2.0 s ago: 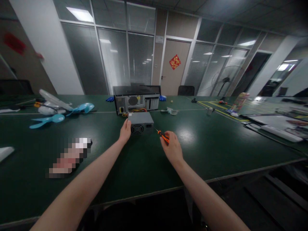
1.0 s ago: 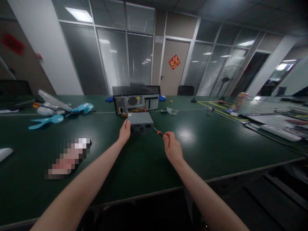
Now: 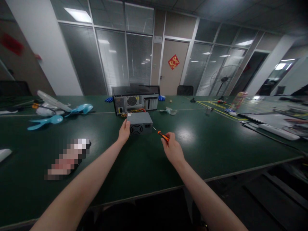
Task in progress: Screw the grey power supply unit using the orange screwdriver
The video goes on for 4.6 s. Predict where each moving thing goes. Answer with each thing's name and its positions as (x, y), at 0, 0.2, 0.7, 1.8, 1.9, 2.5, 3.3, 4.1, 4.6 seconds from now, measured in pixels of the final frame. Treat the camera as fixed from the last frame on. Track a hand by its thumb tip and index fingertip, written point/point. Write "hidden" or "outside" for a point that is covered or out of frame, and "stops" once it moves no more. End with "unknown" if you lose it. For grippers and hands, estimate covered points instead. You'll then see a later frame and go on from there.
right hand: (164, 139)/(166, 136) (163, 139)/(166, 137) (163, 138)/(166, 139) (164, 139)/(166, 134) (164, 139)/(165, 134) (163, 139)/(165, 137) (162, 139)/(163, 135) (163, 136)/(163, 139) (160, 137)/(160, 134)

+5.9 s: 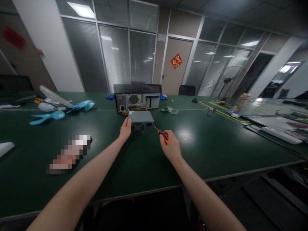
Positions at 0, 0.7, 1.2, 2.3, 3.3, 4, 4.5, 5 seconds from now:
right hand: (163, 136)/(163, 134) (163, 136)/(166, 132) (162, 136)/(164, 133) (168, 134)/(167, 127) (164, 138)/(163, 132) (163, 138)/(166, 139) (162, 140)/(165, 138) (161, 141)/(163, 137)

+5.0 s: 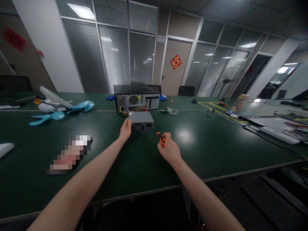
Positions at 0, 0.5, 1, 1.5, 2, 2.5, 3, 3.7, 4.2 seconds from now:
right hand: (161, 141)/(164, 137) (165, 136)/(166, 138) (166, 136)/(165, 137) (165, 136)/(166, 132) (156, 136)/(157, 132) (161, 133)/(165, 139) (160, 134)/(163, 138) (159, 135)/(162, 137) (160, 134)/(162, 135)

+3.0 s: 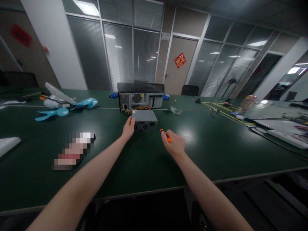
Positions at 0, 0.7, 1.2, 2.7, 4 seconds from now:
right hand: (163, 134)/(167, 138) (163, 134)/(166, 137) (164, 134)/(165, 135) (163, 133)/(159, 134) (168, 131)/(168, 136)

